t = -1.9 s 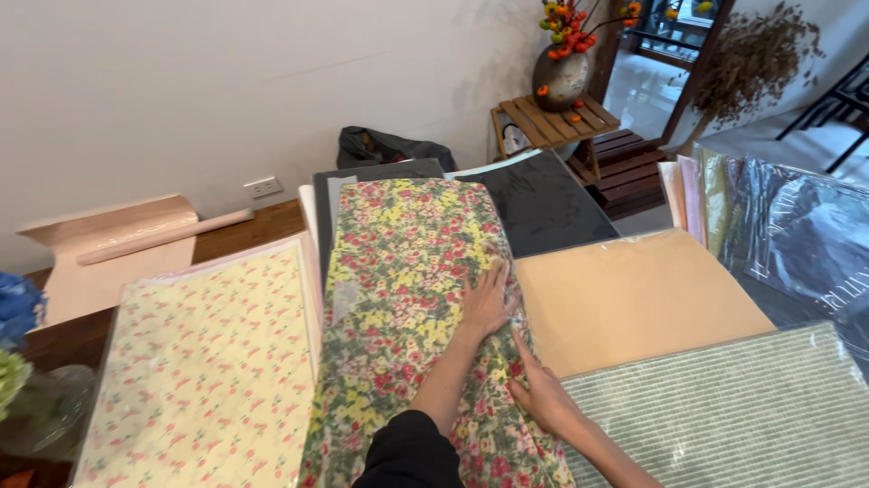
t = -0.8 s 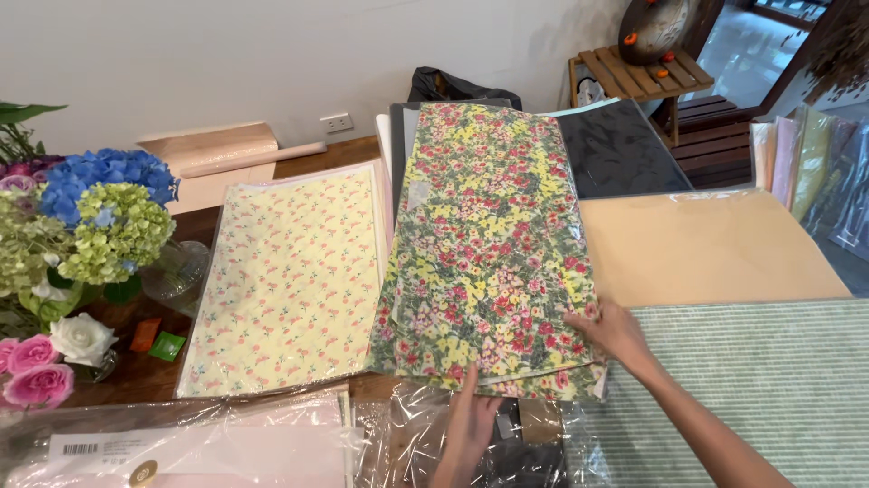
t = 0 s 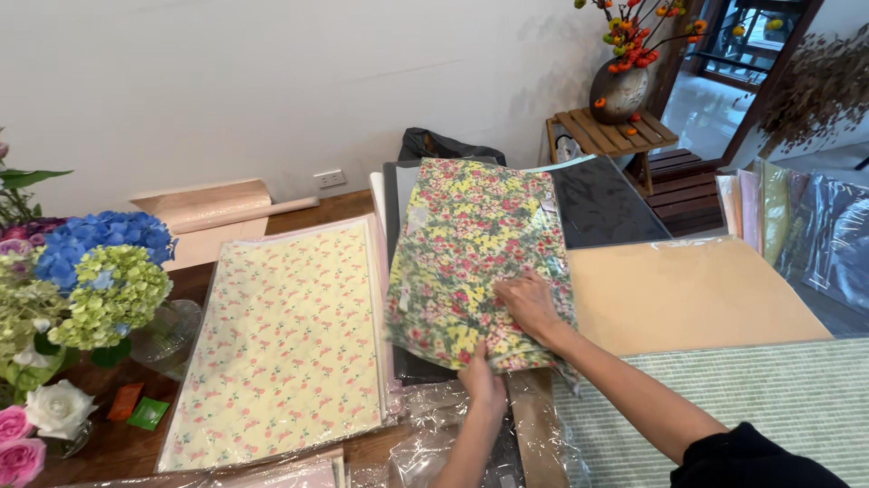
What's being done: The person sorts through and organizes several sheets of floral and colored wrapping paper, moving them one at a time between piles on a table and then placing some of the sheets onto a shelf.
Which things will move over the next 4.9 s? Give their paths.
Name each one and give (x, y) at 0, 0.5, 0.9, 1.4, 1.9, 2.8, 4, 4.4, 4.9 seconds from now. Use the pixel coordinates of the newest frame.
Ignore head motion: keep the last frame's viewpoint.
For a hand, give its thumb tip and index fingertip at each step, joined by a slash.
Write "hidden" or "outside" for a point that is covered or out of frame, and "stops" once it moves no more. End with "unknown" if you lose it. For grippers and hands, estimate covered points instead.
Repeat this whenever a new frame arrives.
multicolor floral wrapping paper pack: (479, 264) (467, 286) (461, 306) (468, 300) (480, 268) (498, 265) (510, 270) stops
left hand: (488, 342)/(483, 342) (439, 359)/(429, 354) (435, 396)/(423, 393) (445, 386)/(406, 398) (467, 337)/(446, 339) (464, 298)/(446, 314) (512, 345)/(498, 354) (536, 326)/(515, 336) (529, 358)/(514, 353)
right hand: (497, 295)/(502, 308) (482, 309)/(468, 305) (487, 305)/(474, 298) (474, 313)/(460, 308) (474, 317)/(463, 310) (478, 305)/(473, 305) (516, 363)/(536, 343) (528, 340)/(535, 340) (523, 339)/(528, 345)

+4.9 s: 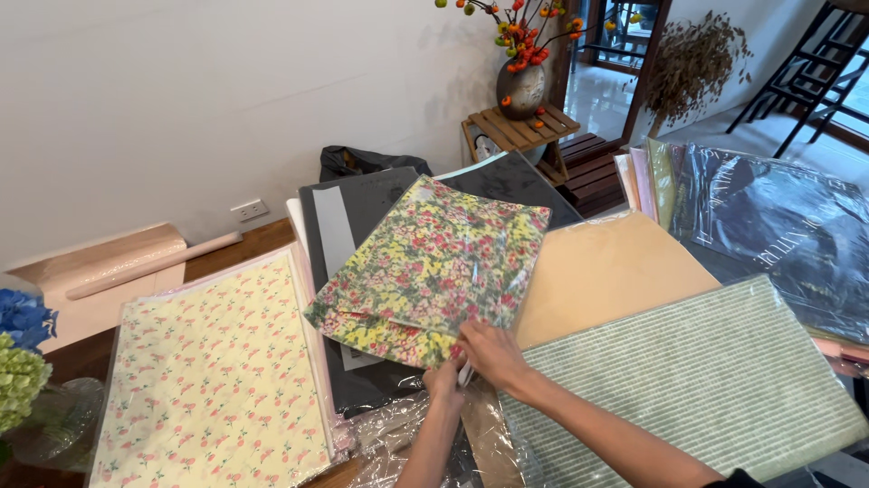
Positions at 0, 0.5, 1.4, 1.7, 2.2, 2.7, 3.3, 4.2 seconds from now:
multicolor floral wrapping paper pack: (434, 274) (439, 270) (455, 262) (455, 272) (463, 265) (463, 267) (460, 273) (465, 284)
left hand: (469, 362)/(455, 360) (485, 340)/(470, 341) (393, 302)/(380, 314) (396, 298)/(385, 310) (394, 320)/(396, 308) (396, 337)/(393, 335) (426, 354)/(426, 347) (418, 382)/(436, 366)
right hand: (458, 346)/(464, 350) (469, 338)/(473, 338) (387, 310)/(392, 312) (406, 303)/(395, 304) (460, 331)/(438, 306) (460, 319)/(442, 308) (446, 335)/(445, 339) (503, 402)/(499, 384)

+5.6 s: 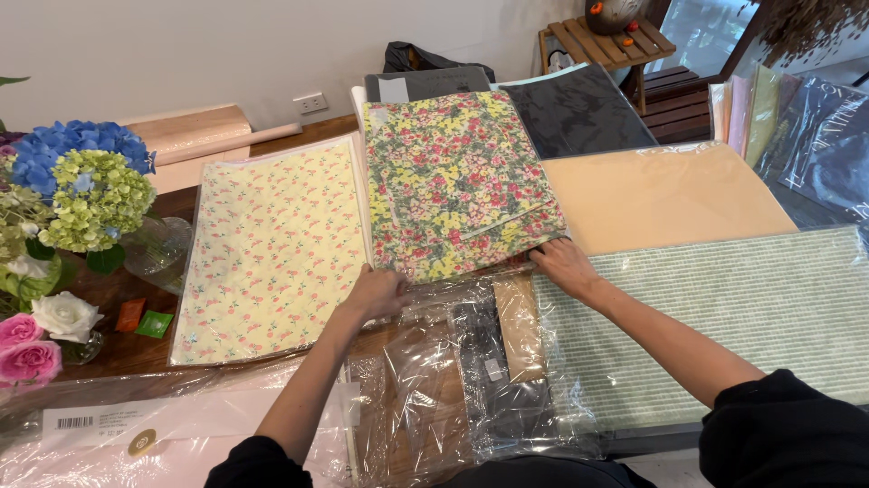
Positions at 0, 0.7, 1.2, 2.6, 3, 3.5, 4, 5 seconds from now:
multicolor floral wrapping paper pack: (458, 186) (458, 189) (469, 193) stops
left hand: (416, 307)/(406, 302) (411, 310)/(403, 301) (524, 284)/(528, 253) (411, 301)/(412, 290) (416, 303)/(411, 294) (418, 308)/(423, 295) (413, 315)/(409, 303) (417, 309)/(405, 304)
right hand: (529, 273)/(529, 258) (533, 279)/(536, 260) (573, 276)/(573, 274) (570, 233)/(569, 237) (566, 234)/(569, 236) (451, 319)/(446, 303) (423, 314)/(425, 313) (418, 307)/(425, 314)

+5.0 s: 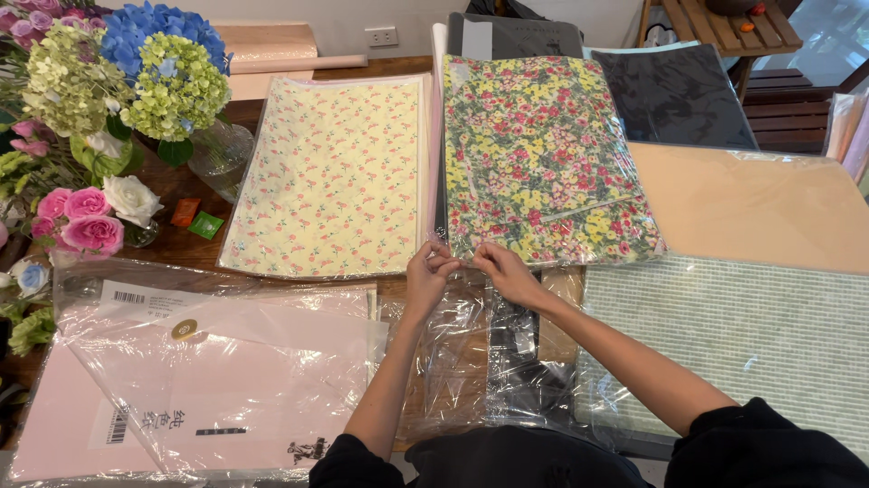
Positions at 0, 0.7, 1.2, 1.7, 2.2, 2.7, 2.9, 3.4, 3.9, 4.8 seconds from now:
multicolor floral wrapping paper pack: (543, 163) (537, 165) (539, 163) (535, 162) (484, 141) (344, 179) (314, 173) stops
green striped wrapping paper pack: (733, 346) (733, 346) (733, 346) (733, 346) (733, 346) (733, 346) (733, 346) (806, 375) (760, 343) (391, 107)
left hand: (465, 262)/(455, 254) (471, 259)/(464, 253) (467, 233)/(461, 237) (477, 224)/(453, 251) (361, 159)/(380, 171) (257, 227)/(252, 245) (330, 235)/(298, 243) (672, 304)/(666, 263) (699, 276)/(707, 269) (318, 154)/(311, 159)
right hand: (466, 261)/(471, 269) (597, 273)/(607, 264) (615, 243)/(626, 247) (607, 257)/(632, 231) (578, 251)/(611, 211) (702, 318)/(719, 300) (758, 398)/(801, 406) (804, 432)/(833, 469) (796, 409)/(797, 423) (641, 349)/(642, 354)

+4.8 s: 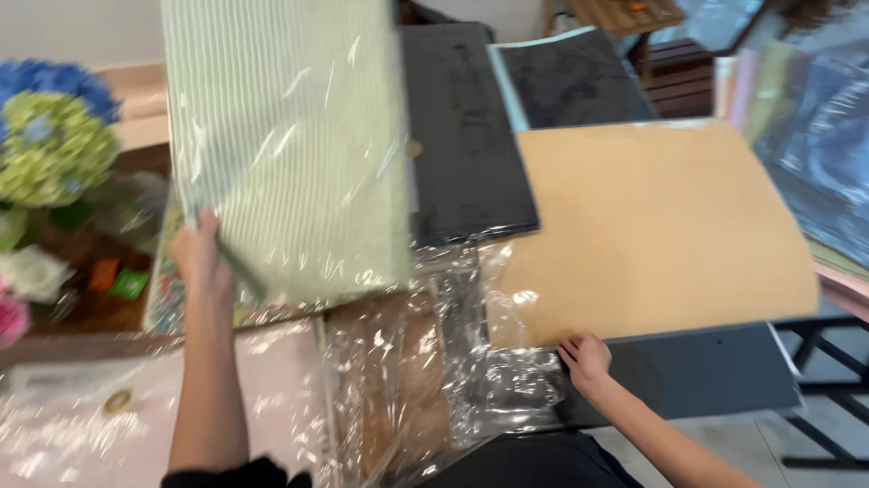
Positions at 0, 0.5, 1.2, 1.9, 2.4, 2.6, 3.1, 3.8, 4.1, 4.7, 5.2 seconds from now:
green striped wrapping paper pack: (292, 136) (326, 237) (313, 217) stops
tan wrapping paper pack: (652, 230) (660, 248) (720, 238) (836, 178) (729, 56) (632, 76) (546, 198) (559, 188) stops
stack of navy and pastel wrapping papers: (808, 142) (808, 142) (808, 142) (808, 142) (808, 142) (808, 142) (808, 142) outside outside outside outside
left hand: (211, 199)/(207, 205) (285, 269)/(259, 250) (623, 359)/(649, 310) (638, 219)/(655, 201) outside (489, 55)/(479, 48) (461, 184)/(433, 178) (762, 185)/(762, 171) (764, 198)/(742, 175) (839, 163)/(830, 162) (676, 320)/(656, 336)
right hand: (576, 325)/(580, 329) (638, 301)/(635, 315) (777, 300)/(777, 315) outside (749, 328)/(758, 312) (755, 319)/(762, 306) (752, 252)/(774, 199) outside outside (829, 214)/(865, 184) outside

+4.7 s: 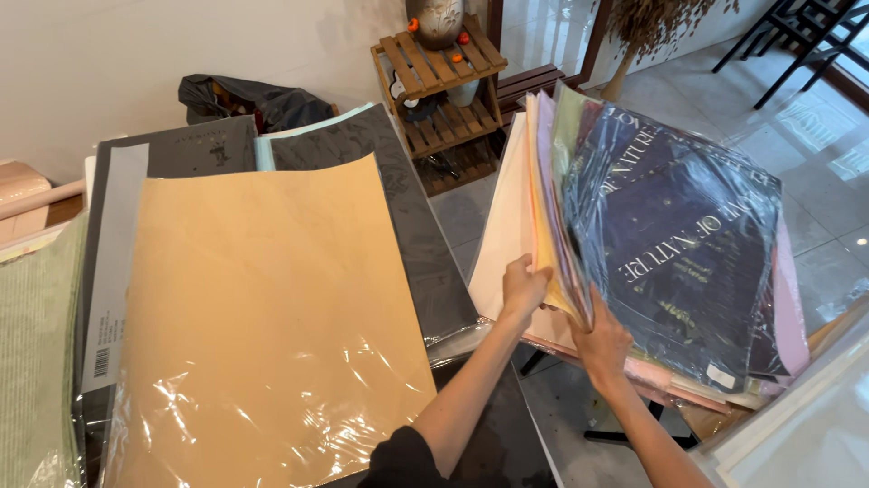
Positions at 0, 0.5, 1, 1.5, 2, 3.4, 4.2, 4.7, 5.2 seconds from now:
tan wrapping paper pack: (269, 325) (269, 325) (309, 334) (367, 283) (372, 282) (194, 214) (338, 287) (331, 287) (327, 296)
stack of navy and pastel wrapping papers: (665, 244) (672, 242) (679, 243) (649, 250) (617, 238) (632, 243) (572, 272) stops
left hand: (550, 267)/(550, 261) (413, 465)/(416, 472) (416, 415)/(411, 402) (404, 418)/(413, 418) (381, 429)/(383, 423) outside (413, 408)/(411, 403) (332, 420)/(328, 419) (233, 460)/(239, 452)
right hand: (562, 315)/(587, 280) (607, 272)/(621, 287) (652, 228)/(692, 250) (588, 256)/(621, 276) (577, 268)/(604, 286) (567, 281)/(582, 282) (525, 360)/(511, 304) (451, 404)/(447, 406) (448, 409)/(444, 409)

